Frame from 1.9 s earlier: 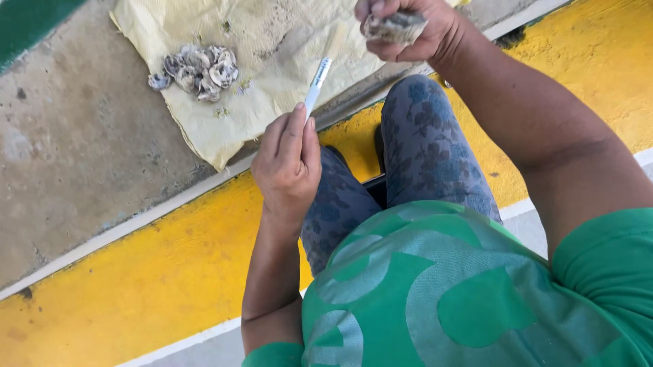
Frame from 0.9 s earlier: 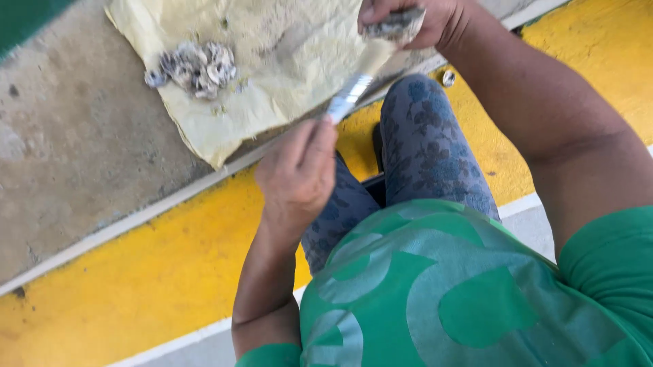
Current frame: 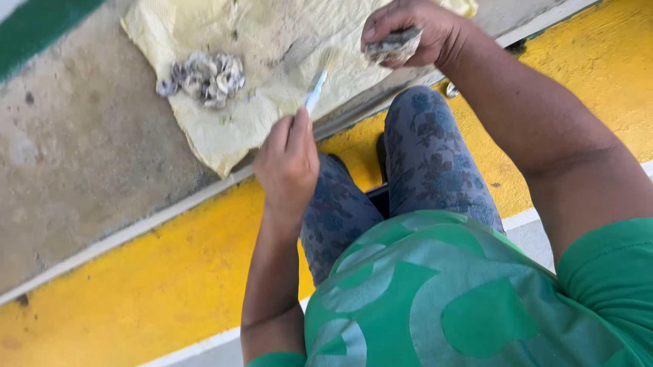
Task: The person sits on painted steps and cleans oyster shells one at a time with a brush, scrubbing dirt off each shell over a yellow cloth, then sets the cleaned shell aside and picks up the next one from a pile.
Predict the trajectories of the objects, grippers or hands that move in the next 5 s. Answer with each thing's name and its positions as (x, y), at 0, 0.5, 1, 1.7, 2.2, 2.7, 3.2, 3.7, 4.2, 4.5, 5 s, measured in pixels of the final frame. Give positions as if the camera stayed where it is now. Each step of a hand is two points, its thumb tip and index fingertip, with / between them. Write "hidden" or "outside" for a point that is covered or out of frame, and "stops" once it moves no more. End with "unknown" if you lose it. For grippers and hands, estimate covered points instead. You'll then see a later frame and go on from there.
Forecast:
white-handled paintbrush: (316, 89) (326, 98) (363, 90) (327, 86) (327, 83) (338, 90) (317, 92) (322, 92) (322, 97) (287, 82) (336, 93)
large oyster shell: (393, 46) (389, 35) (393, 38) (385, 26) (379, 34) (378, 50) (373, 51) (362, 39) (361, 49) (359, 49) (354, 52)
left hand: (315, 126)/(313, 110) (316, 132)/(309, 115) (335, 131)/(335, 109) (317, 123)/(312, 107) (322, 118)/(318, 101) (322, 121)/(321, 102) (316, 130)/(316, 105) (313, 130)/(308, 114) (315, 127)/(308, 111) (296, 115)/(288, 100) (311, 125)/(303, 109)
right hand: (376, 40)/(369, 47) (375, 24)/(373, 43) (373, 33)/(372, 46) (381, 14)/(373, 32) (376, 20)/(372, 38) (370, 24)/(365, 45) (369, 30)/(363, 48) (361, 23)/(361, 39) (365, 34)/(365, 45) (367, 36)/(370, 45) (367, 42)/(365, 49)

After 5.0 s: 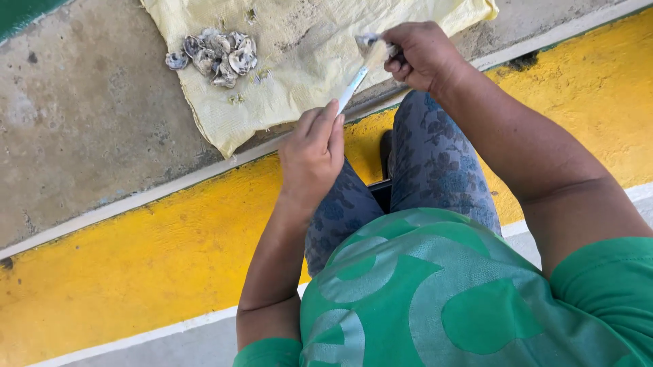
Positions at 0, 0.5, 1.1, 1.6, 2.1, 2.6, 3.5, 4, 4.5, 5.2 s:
white-handled paintbrush: (355, 83) (345, 84) (331, 82) (319, 84) (338, 85) (317, 121) (324, 129) (324, 131) stops
large oyster shell: (373, 44) (362, 48) (366, 57) (362, 60) (360, 60) (327, 66) (208, 84) stops
left hand: (326, 113)/(320, 96) (330, 113)/(324, 98) (325, 112)/(318, 97) (320, 113)/(314, 99) (330, 117)/(322, 103) (316, 139)/(310, 129) (320, 148)/(315, 139) (322, 152)/(316, 142) (323, 154)/(317, 144) (326, 156)/(320, 145)
right hand: (385, 37)/(382, 43) (375, 45)/(375, 25) (375, 55)/(377, 35) (373, 62)/(375, 44) (369, 61)/(370, 44) (334, 61)/(334, 48) outside outside outside outside

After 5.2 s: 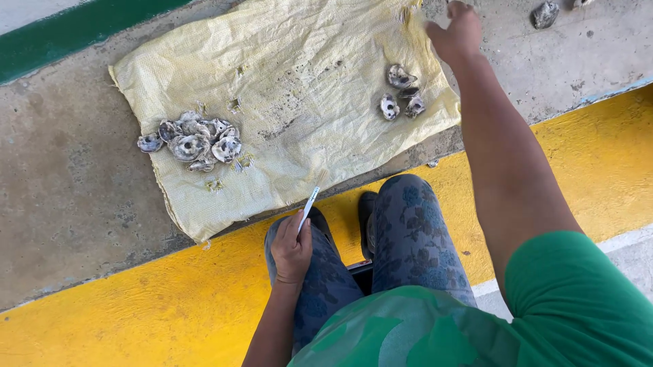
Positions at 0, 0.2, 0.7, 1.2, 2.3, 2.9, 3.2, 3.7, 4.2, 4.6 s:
white-handled paintbrush: (310, 201) (312, 203) (318, 201) (317, 201) (312, 199) (310, 201) (312, 197) (327, 162) (328, 159) (350, 165)
grey oyster shell: hidden hidden hidden (403, 9) (436, 28) (389, 90) (376, 95) (367, 129) (369, 126) (359, 124)
left hand: (307, 221)/(302, 212) (308, 222)/(302, 211) (313, 222)/(307, 212) (312, 223)/(306, 212) (309, 220)/(303, 210) (307, 221)/(300, 210) (308, 217)/(301, 207) (325, 186)/(322, 173) (328, 187)/(325, 174) (329, 187)/(328, 173)
right hand: (426, 35)/(440, 26) (403, 51)/(392, 49) (441, 36)/outside (396, 25)/outside (437, 37)/(441, 27) (386, 102)/(393, 82) (387, 93)/(375, 92) (382, 121)/(363, 126) (385, 119)/(370, 125) (376, 117)/(366, 123)

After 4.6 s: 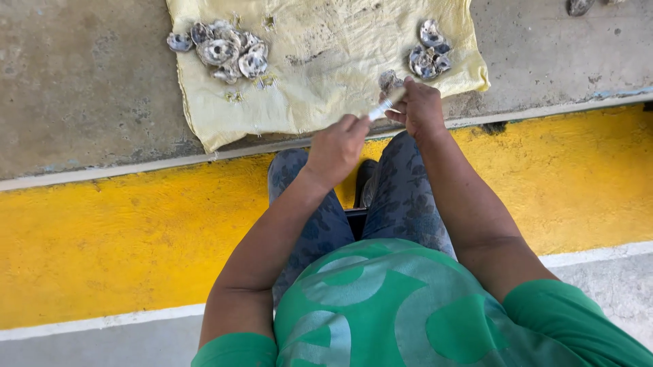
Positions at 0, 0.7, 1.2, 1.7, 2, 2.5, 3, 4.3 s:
white-handled paintbrush: (382, 108) (375, 101) (370, 89) (354, 78) (355, 85) (370, 88) (380, 90) (370, 98)
grey oyster shell: (391, 84) (386, 74) (394, 81) (395, 71) (400, 73) (400, 68) (398, 59) (398, 80)
left hand: (357, 127)/(359, 113) (357, 111)/(355, 100) (356, 108)/(352, 97) (352, 99)/(349, 87) (349, 102)/(348, 91) (358, 112)/(357, 96) (359, 112)/(360, 97) (357, 113)/(354, 103)
right hand: (409, 78)/(396, 85) (404, 77)/(396, 78) (405, 76)/(399, 77) (408, 75)/(404, 77) (417, 72)/(408, 71) (417, 66)/(410, 70) (417, 66)/(412, 70) (413, 72)/(405, 72)

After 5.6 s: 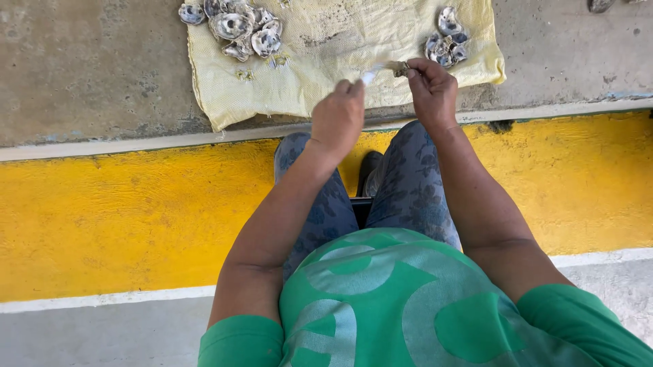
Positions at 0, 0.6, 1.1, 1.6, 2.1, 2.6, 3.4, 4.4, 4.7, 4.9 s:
white-handled paintbrush: (370, 74) (372, 79) (392, 84) (358, 67) (351, 58) (376, 48) (380, 70) (380, 77) (390, 75) (393, 69)
grey oyster shell: (398, 68) (400, 70) (399, 62) (398, 61) (398, 63) (382, 69) (406, 57) (410, 61) (408, 67) (412, 63)
left hand: (362, 94)/(358, 83) (364, 100)/(362, 86) (368, 108)/(367, 93) (355, 97)/(353, 82) (344, 82)/(343, 66) (370, 87)/(371, 77) (367, 100)/(366, 82) (365, 106)/(366, 86) (372, 104)/(377, 80) (375, 105)/(379, 81)
right hand: (412, 69)/(410, 60) (407, 77)/(407, 61) (407, 77)/(409, 59) (406, 77)/(407, 59) (411, 73)/(412, 59) (413, 58)/(389, 63) (430, 52)/(420, 41) (435, 54)/(421, 47) (432, 57)/(415, 52) (433, 56)/(417, 52)

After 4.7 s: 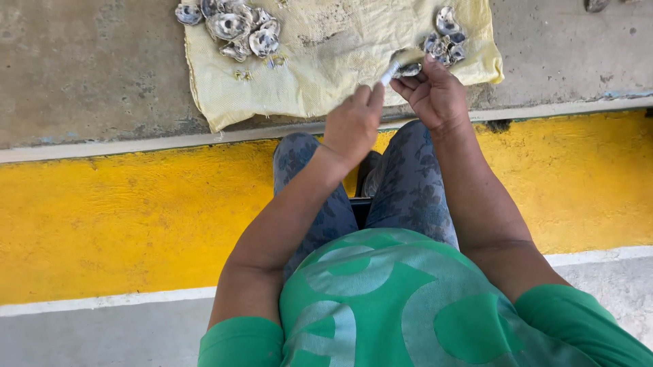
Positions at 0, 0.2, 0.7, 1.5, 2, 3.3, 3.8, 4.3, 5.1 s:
white-handled paintbrush: (390, 72) (392, 67) (380, 66) (383, 67) (391, 81) (403, 76) (377, 58) (377, 54) (392, 62)
grey oyster shell: (407, 64) (411, 61) (406, 61) (418, 57) (415, 57) (417, 52) (419, 51) (423, 47) (417, 60)
left hand: (372, 102)/(376, 77) (375, 103)/(378, 79) (369, 97)/(371, 76) (375, 91)/(369, 77) (373, 106)/(375, 88) (378, 104)/(381, 81) (371, 99)/(372, 72) (368, 91)/(366, 68) (375, 103)/(380, 75)
right hand: (431, 55)/(415, 50) (433, 53)/(416, 50) (430, 55)/(417, 51) (441, 54)/(432, 41) (438, 56)/(430, 41) (444, 51)/(432, 38) (444, 49)/(429, 37) (450, 45)/(427, 45) (445, 46)/(421, 50)

